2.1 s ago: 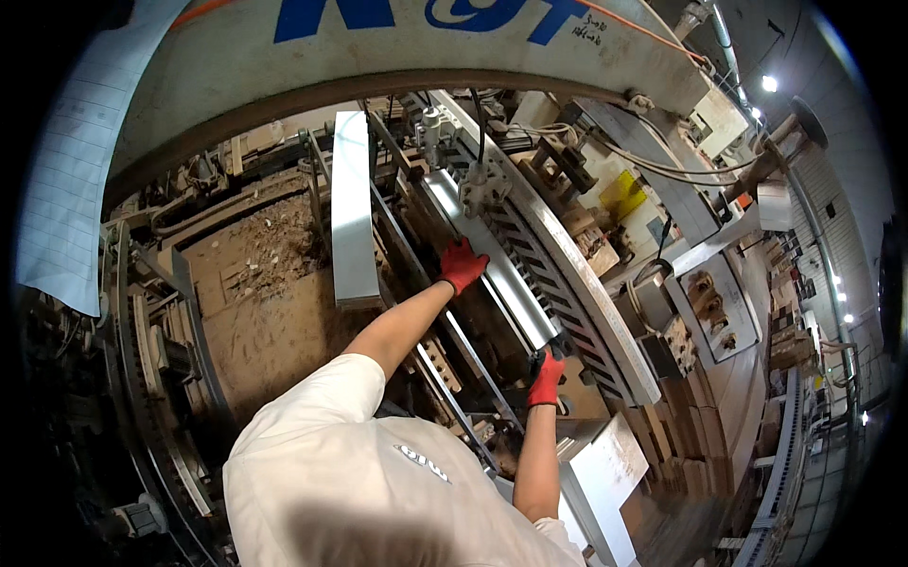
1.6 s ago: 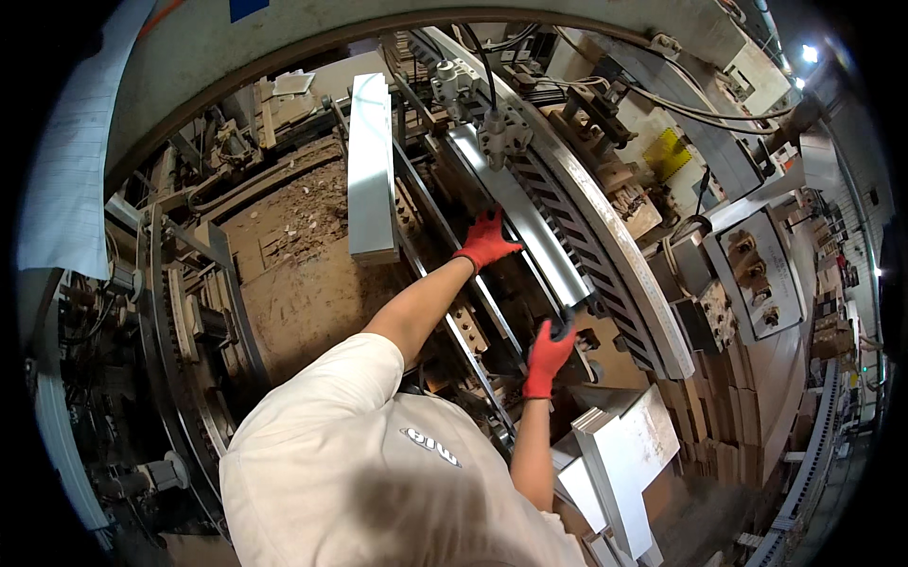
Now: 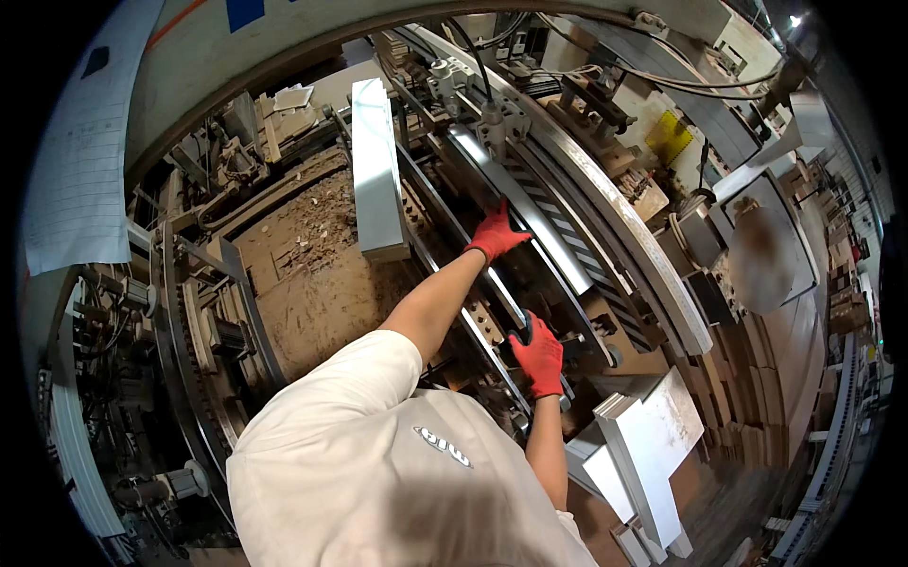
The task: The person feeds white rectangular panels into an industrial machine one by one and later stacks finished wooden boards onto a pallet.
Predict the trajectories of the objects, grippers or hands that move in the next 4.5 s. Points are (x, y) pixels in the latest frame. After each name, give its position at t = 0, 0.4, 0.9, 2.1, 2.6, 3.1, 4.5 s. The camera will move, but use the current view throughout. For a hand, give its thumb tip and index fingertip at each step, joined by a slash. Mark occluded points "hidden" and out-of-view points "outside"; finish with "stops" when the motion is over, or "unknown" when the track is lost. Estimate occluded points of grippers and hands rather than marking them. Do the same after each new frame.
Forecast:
white rectangular panel: (528, 206) (528, 206) (528, 206) (528, 206) (528, 206) (531, 205) (375, 160)
left hand: (528, 236)/(500, 195) (531, 237)/(502, 195) (532, 239)/(503, 197) (534, 241)/(506, 200) (532, 238)/(504, 197) (532, 238)/(503, 196) (372, 183)/(354, 162)

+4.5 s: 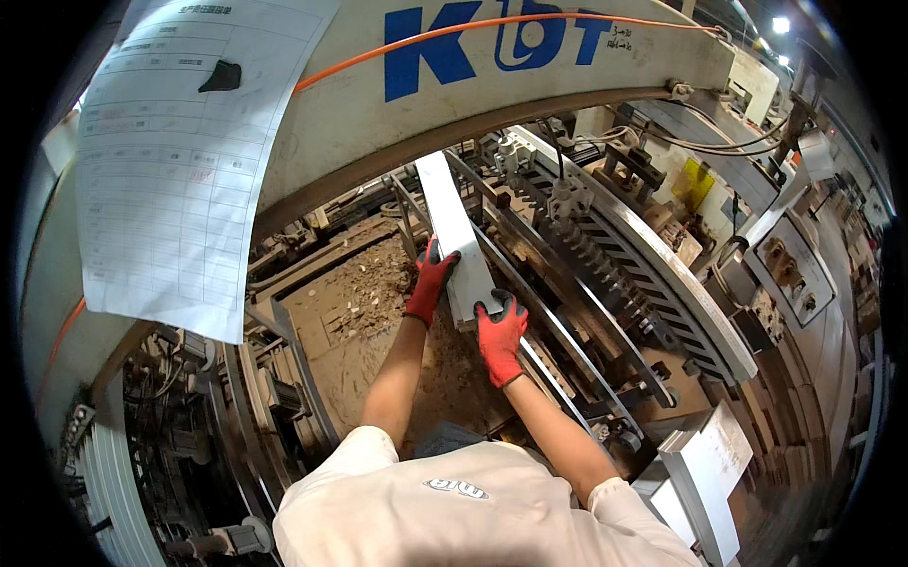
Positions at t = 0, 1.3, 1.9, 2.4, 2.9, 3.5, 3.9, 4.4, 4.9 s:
stack of white drilled boards: (457, 249) (463, 273) stops
left hand: (454, 255)/(434, 235) (483, 235)/(440, 216) (495, 203)/(447, 180) (491, 201)/(454, 181) stops
right hand: (474, 309)/(506, 292) (501, 340)/(466, 324) (489, 345)/(456, 331) (466, 355)/(455, 330) (451, 344)/(440, 327) (468, 364)/(447, 350) (459, 355)/(441, 338) (486, 370)/(468, 343) (502, 364)/(475, 339)

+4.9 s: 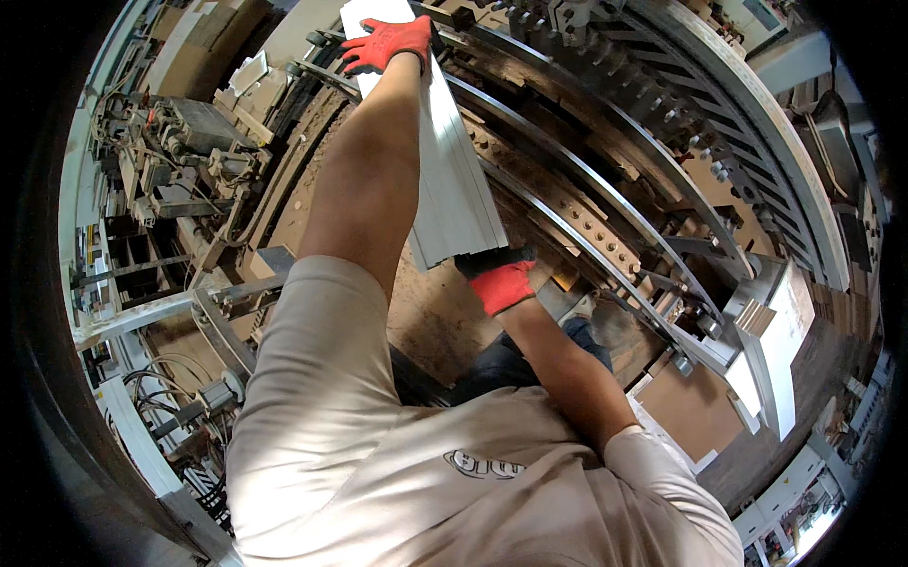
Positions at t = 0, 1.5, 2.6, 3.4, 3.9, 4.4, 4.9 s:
stack of white drilled boards: (437, 142) (442, 141) (455, 175) (565, 319) (640, 478) (685, 504) (684, 526)
left hand: (419, 21)/(357, 19) (416, 15)/(363, 22) (350, 119)/(360, 112) (489, 234)/(517, 217) (691, 363)/(698, 336) (739, 445)/(739, 426) (715, 506)/(709, 497)
right hand: (533, 237)/(487, 213) (486, 232)/(452, 214) (550, 311)/(584, 259) (591, 465)/(662, 434) (581, 535)/(637, 551) (584, 547)/(618, 558) (605, 561)/outside

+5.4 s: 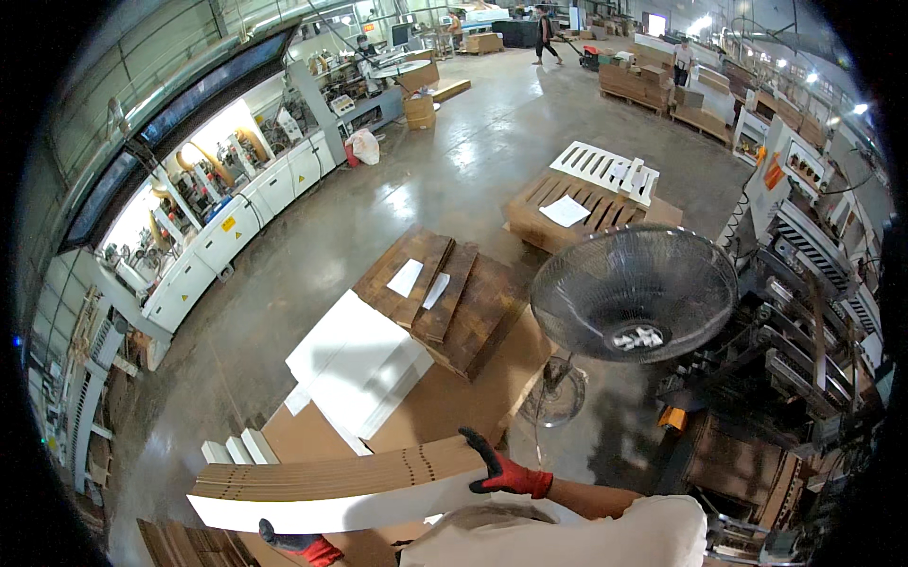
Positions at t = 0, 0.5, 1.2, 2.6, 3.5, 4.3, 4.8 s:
stack of white drilled boards: (340, 489) (372, 451) (381, 434) (387, 399) (392, 386) (392, 391) (422, 412)
left hand: (283, 494)/(292, 478) (296, 480)/(293, 465) (336, 451)/(339, 446) (340, 468)/(354, 458) (347, 438)/(356, 435) (354, 435)/(353, 437) (376, 476)/(378, 473)
right hand: (472, 490)/(467, 433) (516, 421)/(510, 394) (471, 401)/(473, 381) (425, 343)/(421, 351) (438, 327)/(435, 330) (431, 337)/(434, 348) (454, 371)/(451, 374)

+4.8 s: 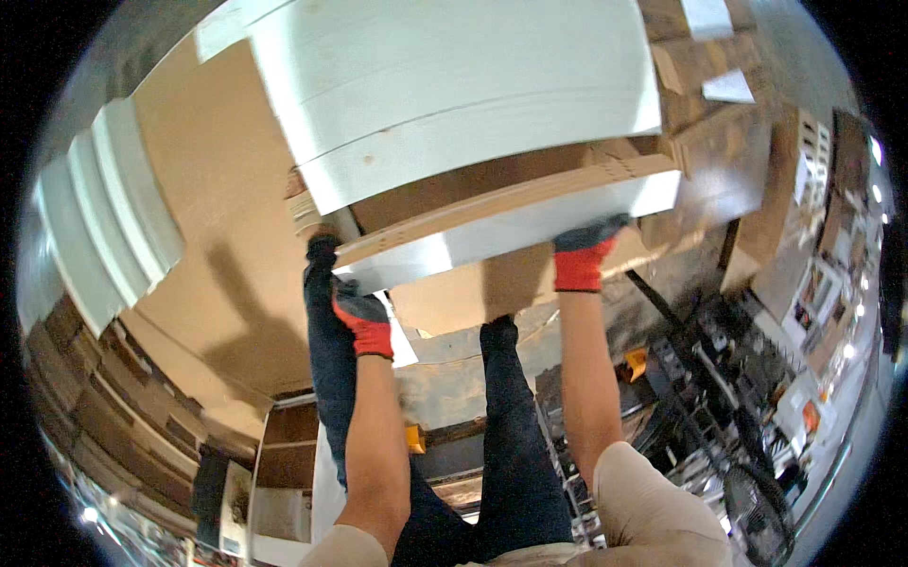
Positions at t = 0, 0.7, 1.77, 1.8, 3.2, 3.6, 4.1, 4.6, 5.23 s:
stack of white drilled boards: (508, 220) (454, 162) (445, 186) (443, 188) hidden hidden hidden hidden hidden
left hand: (339, 281)/(343, 270) (337, 214)/(339, 203) (319, 184)/(324, 164) (317, 185)/(325, 164) (488, 357)/(463, 306) (492, 491)/(470, 445) (383, 523)/(368, 496) (454, 527)/(449, 504) (491, 527)/(488, 512)
right hand: (622, 216)/(597, 190) (530, 150)/(528, 144) (536, 155)/(507, 138) (534, 166)/(506, 152) (558, 349)/(551, 341) (566, 333)/(560, 329) (583, 348)/(577, 345) (610, 341)/(603, 336) (487, 429)/(494, 427)

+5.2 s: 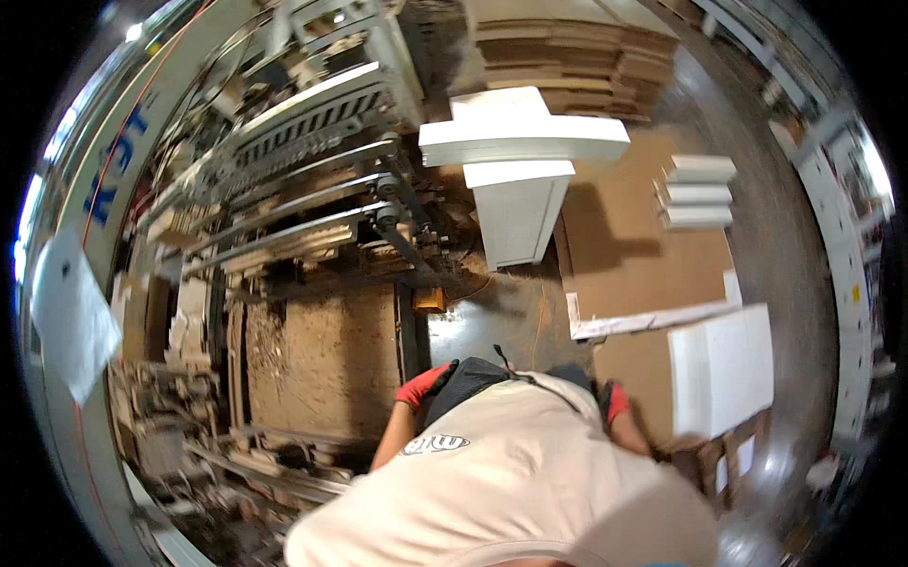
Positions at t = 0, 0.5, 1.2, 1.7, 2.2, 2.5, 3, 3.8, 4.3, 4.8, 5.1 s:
white rectangular panel: (525, 130) (525, 130) (530, 134) (531, 131) (515, 119) (405, 149) (290, 167) stops
left hand: (452, 368)/(458, 367) (420, 290)/(427, 286) (408, 138)/(413, 147) (413, 139)/(425, 152) (417, 140)/(404, 136) (343, 167)/(332, 176) (303, 174)/(282, 187) (293, 177)/(269, 192) (296, 175)/(277, 187) (295, 170)/(278, 183) (324, 169)/(289, 177)
right hand: (614, 376)/(607, 382) (628, 199)/(619, 200) (608, 135)/(597, 141) (611, 135)/(608, 138) (635, 148)/(637, 146) (555, 148)/(556, 140) (372, 151)/(374, 148) (369, 166)/(373, 157) (369, 154)/(369, 145) (365, 146)/(367, 146) (362, 146)/(364, 147)

